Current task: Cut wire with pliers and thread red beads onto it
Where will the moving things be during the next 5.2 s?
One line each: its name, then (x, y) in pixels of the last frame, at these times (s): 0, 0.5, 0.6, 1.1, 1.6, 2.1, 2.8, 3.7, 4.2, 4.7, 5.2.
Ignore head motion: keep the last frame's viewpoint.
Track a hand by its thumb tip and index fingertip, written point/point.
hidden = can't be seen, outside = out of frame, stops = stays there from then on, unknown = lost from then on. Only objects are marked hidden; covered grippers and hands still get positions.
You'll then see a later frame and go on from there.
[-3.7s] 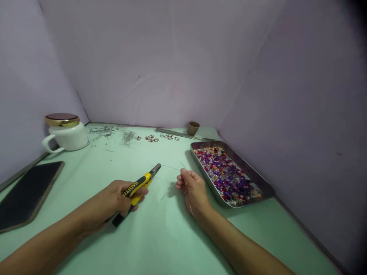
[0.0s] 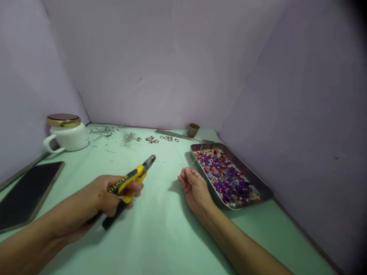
yellow and black pliers: hidden (148, 199) (149, 199) (147, 200) (146, 198) (145, 198) (147, 200) (149, 204) (149, 200) (144, 194) (143, 194)
thin silver wire strands: (183, 166) (177, 172) (177, 172) (175, 174) (176, 172) (175, 173) (176, 173) (175, 175) stops
right hand: (186, 169)/(188, 170) (179, 173)/(180, 176) (178, 173)/(179, 177) (176, 176)/(177, 179) (175, 176)/(174, 176) (174, 177)/(174, 180) (175, 177)/(175, 181) (173, 179)/(175, 184) (174, 178)/(173, 182) (175, 177)/(177, 181) (174, 178)/(174, 181)

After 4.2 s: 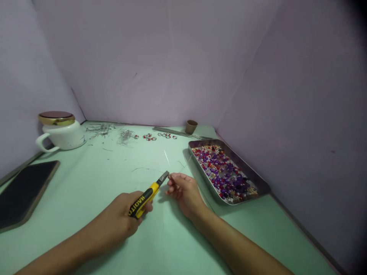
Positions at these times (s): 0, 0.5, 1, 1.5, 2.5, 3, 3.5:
yellow and black pliers: (146, 198) (141, 192) (139, 191) (135, 188) (130, 184) (100, 162) (122, 186)
thin silver wire strands: (171, 171) (172, 171) (170, 173) (176, 171) (177, 170) (180, 169) (176, 171)
left hand: (132, 227)/(148, 214) (127, 218)/(144, 205) (123, 219)/(140, 208) (122, 210)/(136, 201) (116, 208)/(132, 198) (101, 178)/(110, 170) (110, 203)/(126, 194)

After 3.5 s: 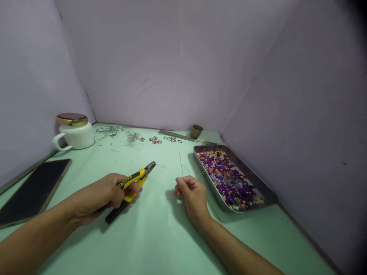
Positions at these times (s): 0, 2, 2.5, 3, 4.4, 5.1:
yellow and black pliers: (132, 186) hidden (115, 179) stops
thin silver wire strands: (182, 174) (177, 182) (170, 250) (160, 195) (149, 208) (150, 208)
right hand: (177, 178)/(177, 184) (175, 182)/(180, 188) (178, 272)/(181, 261) (164, 200)/(165, 203) (160, 219)/(165, 221) (168, 219)/(168, 222)

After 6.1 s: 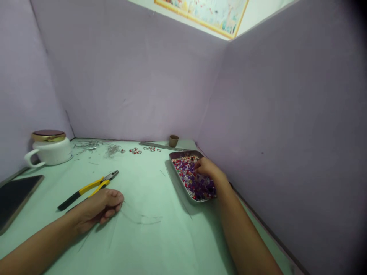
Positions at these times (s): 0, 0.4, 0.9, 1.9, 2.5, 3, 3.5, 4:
thin silver wire strands: (124, 208) (124, 210) (125, 210) (122, 209) (115, 196) stops
red bead: hidden hidden hidden (183, 160) (125, 227) (125, 230) (127, 225) (130, 219)
left hand: (126, 198)/(117, 207) (126, 198)/(117, 207) (126, 199)/(118, 207) (123, 199)/(118, 203) (114, 190)/(110, 197) (111, 187)/(110, 195) (109, 188)/(109, 195) (107, 188)/(107, 192)
right hand: (195, 172)/(194, 171) (189, 174)/(188, 172) (185, 174)/(183, 172) (183, 160)/(183, 158) (124, 229)/(131, 223) (123, 233)/(129, 226) (126, 228)/(129, 224) (131, 217)/(129, 224)

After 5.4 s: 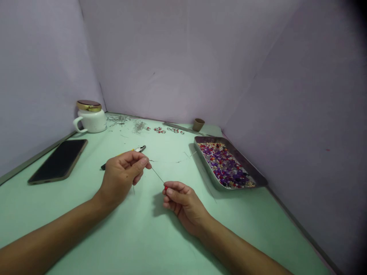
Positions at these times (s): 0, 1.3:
thin silver wire strands: (153, 167) (103, 128)
red bead: (166, 188) (93, 196)
left hand: (148, 160)/(148, 165) (99, 122)/(97, 125)
right hand: (166, 190)/(165, 185) (111, 201)/(98, 187)

